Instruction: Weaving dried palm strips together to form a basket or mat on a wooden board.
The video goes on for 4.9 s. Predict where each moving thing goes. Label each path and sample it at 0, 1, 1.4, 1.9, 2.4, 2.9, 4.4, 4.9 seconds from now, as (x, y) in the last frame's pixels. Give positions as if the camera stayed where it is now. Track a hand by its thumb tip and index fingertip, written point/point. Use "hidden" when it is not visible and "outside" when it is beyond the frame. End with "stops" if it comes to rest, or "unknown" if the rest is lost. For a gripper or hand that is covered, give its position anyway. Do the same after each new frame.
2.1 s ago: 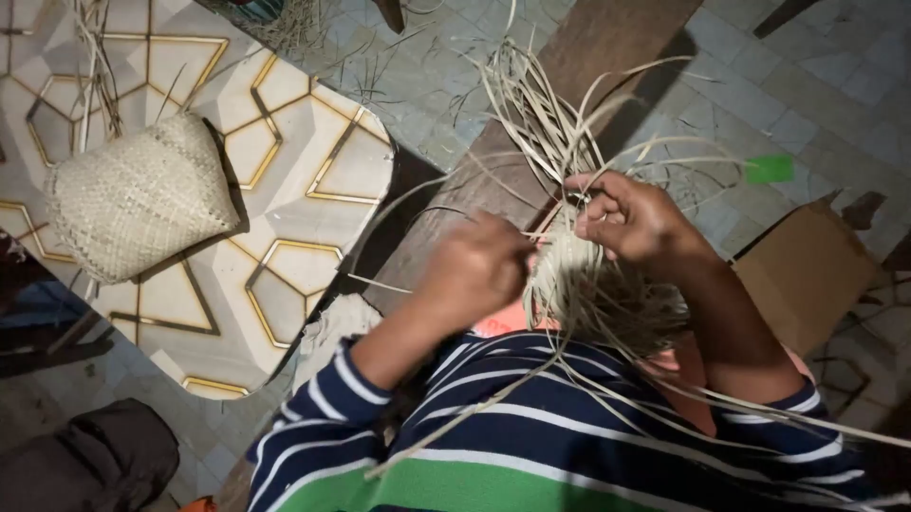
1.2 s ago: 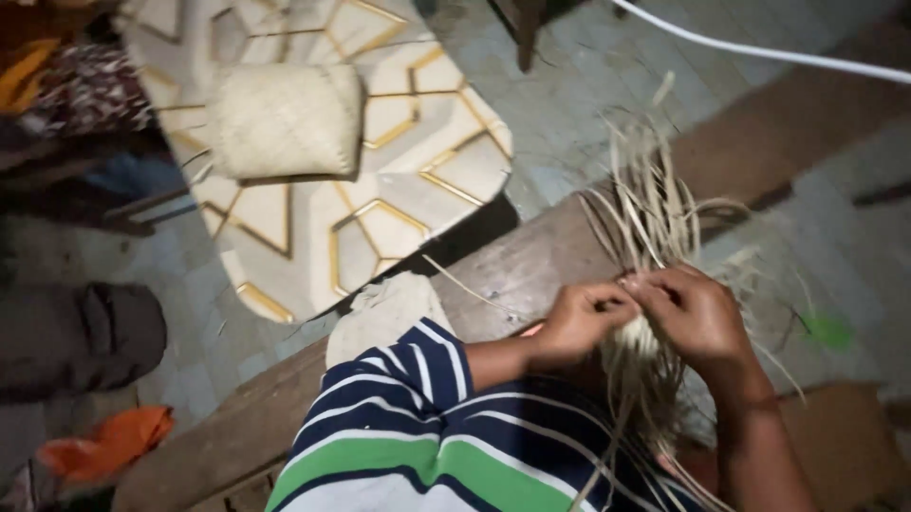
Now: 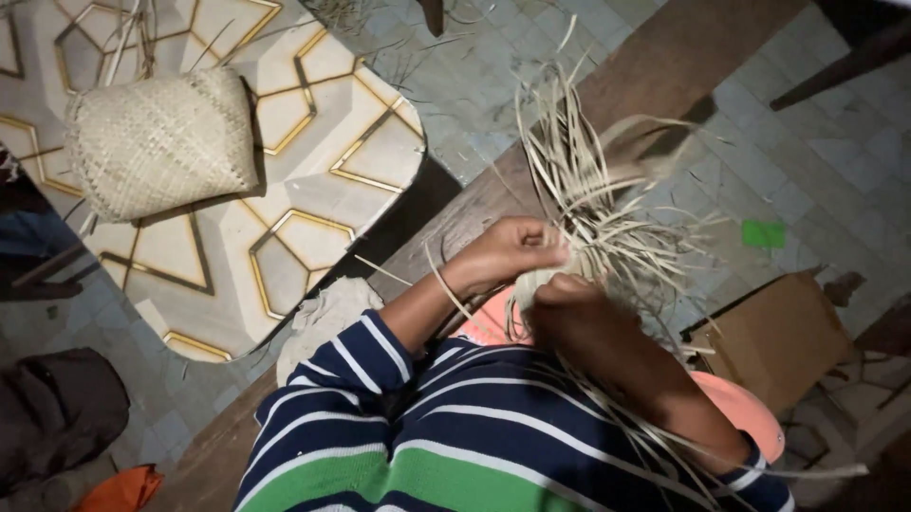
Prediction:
partly woven palm basket with loose strips: (576, 263) (594, 245) (595, 250) (573, 257) (590, 252) (583, 249) (578, 250) (583, 261)
left hand: (574, 255)/(562, 248) (604, 240)/(599, 211) (614, 230)/(609, 215) (575, 189)/(578, 216) (592, 267)/(601, 259) (537, 145)/(545, 147) (569, 230)/(560, 221) (563, 247)/(567, 239)
right hand: (526, 339)/(549, 332) (601, 245)/(606, 228) (562, 237)/(567, 234) (590, 248)/(592, 232) (597, 222)/(602, 222) (602, 234)/(603, 225) (591, 243)/(596, 236) (666, 142)/(671, 123)

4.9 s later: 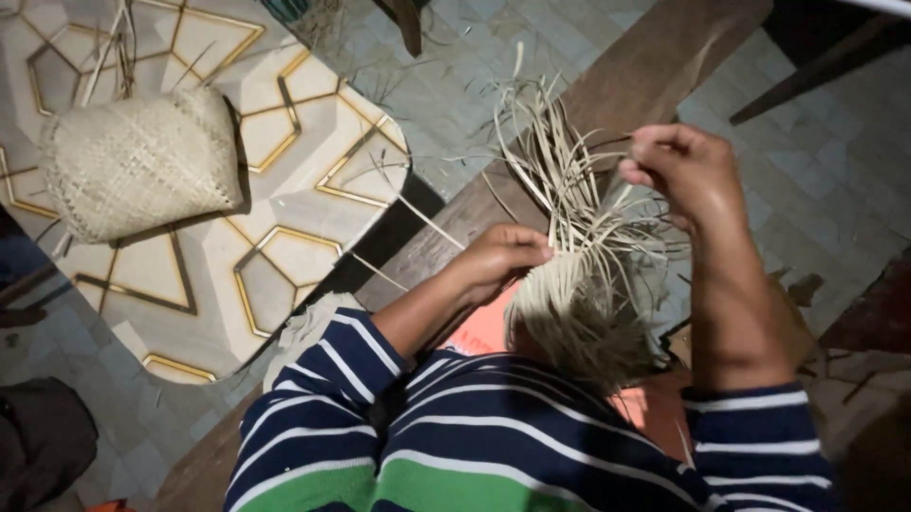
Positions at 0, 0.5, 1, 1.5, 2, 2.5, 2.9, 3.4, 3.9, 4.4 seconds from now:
partly woven palm basket with loose strips: (568, 265) (567, 271) (566, 271) (561, 277) (561, 276) (562, 283) (563, 272) (559, 279) (565, 287) (571, 285)
left hand: (548, 252)/(551, 245) (546, 256)/(553, 245) (547, 262)/(550, 253) (547, 276)/(550, 268) (550, 270)/(548, 264) (551, 284)/(560, 283) (549, 268)/(551, 264) (549, 278)/(552, 274) (559, 300)/(568, 292) (571, 287)/(576, 282)
right hand: (640, 149)/(643, 132) (584, 264)/(595, 248) (579, 277)/(616, 241) (584, 272)/(568, 259) (566, 274)/(560, 272) (571, 295)/(565, 271) (639, 234)/(652, 195) (578, 267)/(568, 260) (582, 272)/(579, 272) (575, 267)/(571, 260)

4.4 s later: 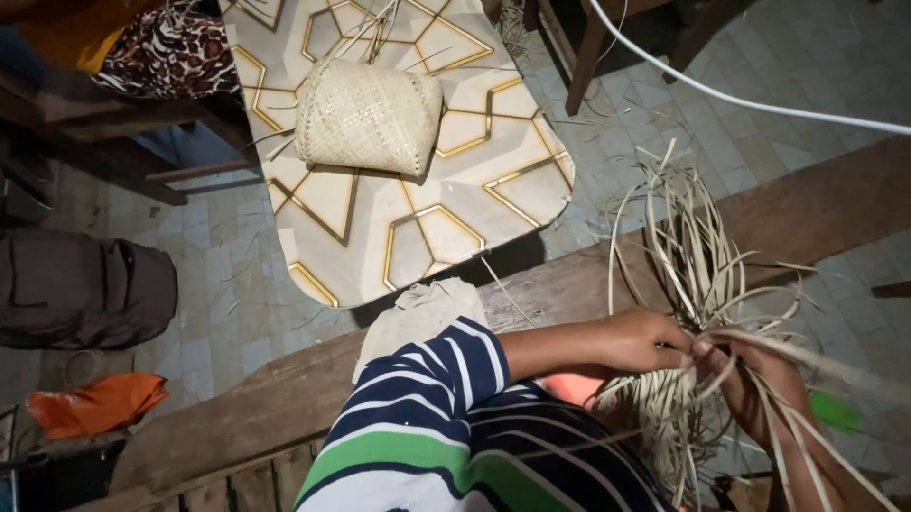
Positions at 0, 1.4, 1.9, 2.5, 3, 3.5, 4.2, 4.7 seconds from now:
left hand: (690, 365)/(691, 364) (673, 348)/(682, 351) (680, 357)/(682, 355) (683, 363)/(686, 360) (687, 353)/(688, 351) (679, 362)/(676, 356) (687, 348)/(695, 344) (694, 345)/(698, 340)
right hand: (711, 345)/(698, 340) (710, 370)/(704, 359) (694, 375)/(694, 364) (701, 352)/(696, 353) (684, 393)/(691, 372) (711, 355)/(711, 349) (723, 362)/(715, 348) (730, 377)/(725, 358)

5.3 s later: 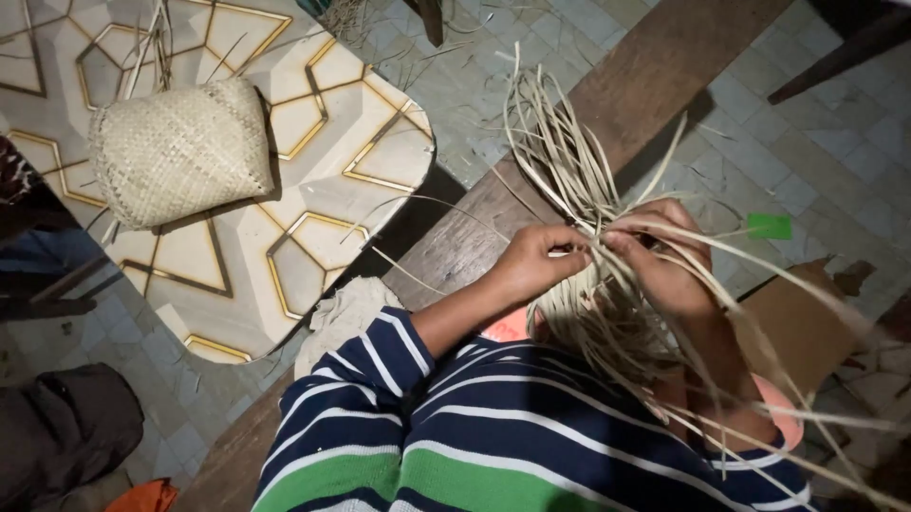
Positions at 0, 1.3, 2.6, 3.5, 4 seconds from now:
left hand: (590, 264)/(597, 250) (591, 248)/(592, 244) (586, 244)/(583, 239) (581, 248)/(580, 250) (576, 169)/(574, 174)
right hand: (602, 235)/(608, 225) (597, 262)/(598, 258) (596, 281)/(599, 271) (613, 236)/(616, 229) (557, 325)/(560, 327)

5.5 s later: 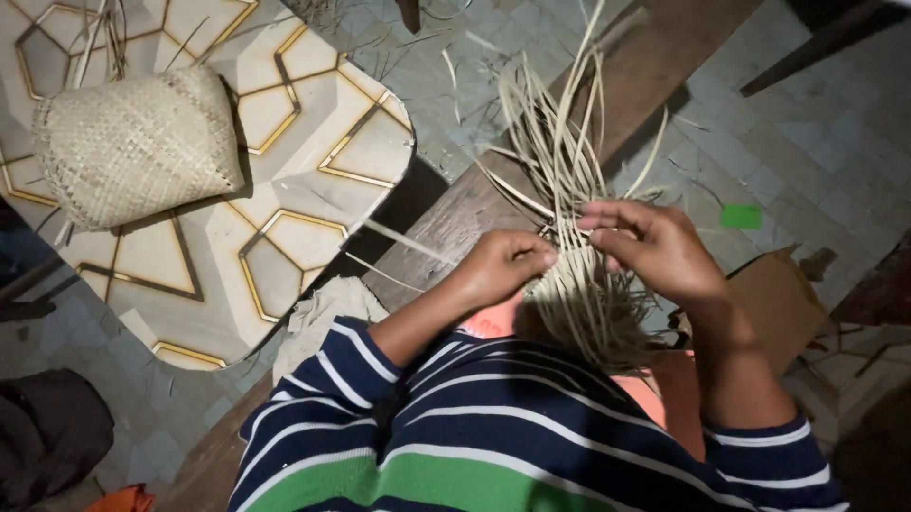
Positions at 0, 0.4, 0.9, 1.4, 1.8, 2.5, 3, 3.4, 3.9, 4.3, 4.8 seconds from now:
left hand: (554, 263)/(558, 259) (538, 258)/(546, 256) (401, 173)/(399, 180) (552, 238)/(565, 205) (331, 109)/(331, 106) (560, 252)/(561, 251) (569, 238)/(566, 229) (558, 245)/(564, 238) (561, 241)/(564, 230) (567, 234)/(565, 221) (579, 254)/(574, 246)
right hand: (595, 237)/(586, 203) (586, 254)/(583, 195) (604, 252)/(599, 204) (600, 229)/(597, 189) (607, 236)/(603, 200) (590, 243)/(592, 199) (575, 240)/(581, 227) (582, 237)/(589, 230) (533, 323)/(531, 311) (603, 328)/(600, 328) (571, 237)/(574, 228)

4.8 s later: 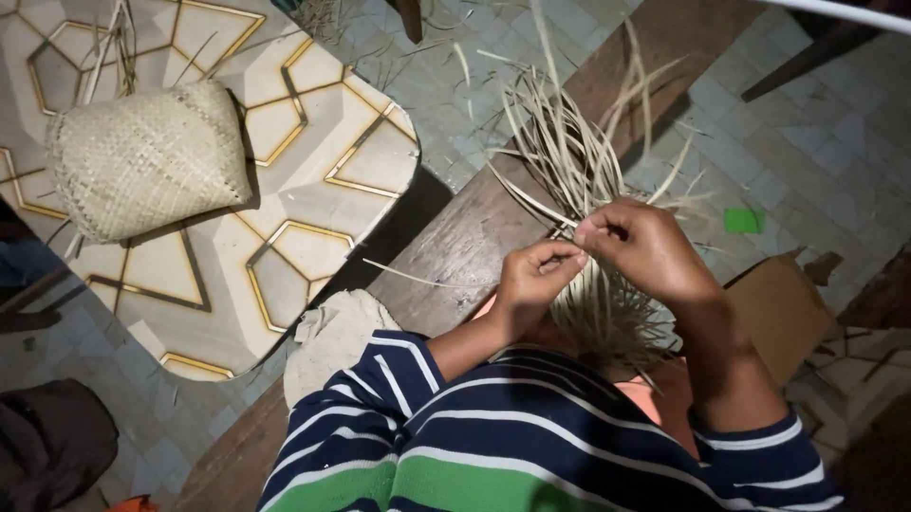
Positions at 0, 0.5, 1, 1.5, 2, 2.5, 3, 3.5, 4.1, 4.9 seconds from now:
partly woven palm basket with loose strips: (591, 267) (589, 265) (581, 259) (578, 259) (589, 266) (590, 268) (594, 266) (593, 252) (585, 252) (579, 242)
left hand: (585, 259)/(580, 251) (584, 255)/(576, 244) (570, 235)/(570, 235) (564, 242)/(564, 229) (591, 255)/(586, 245) (602, 282)/(595, 262) (605, 266)/(598, 257) (595, 261)/(594, 247) (594, 249)/(587, 243) (591, 239)/(571, 255)
right hand: (577, 243)/(579, 234) (576, 199)/(587, 194) (563, 283)/(589, 291) (561, 289)/(584, 294) (602, 220)/(608, 217) (601, 224)/(608, 220) (586, 222)/(596, 214) (620, 184)/(621, 188) (612, 223)/(614, 234) (579, 232)/(601, 236)

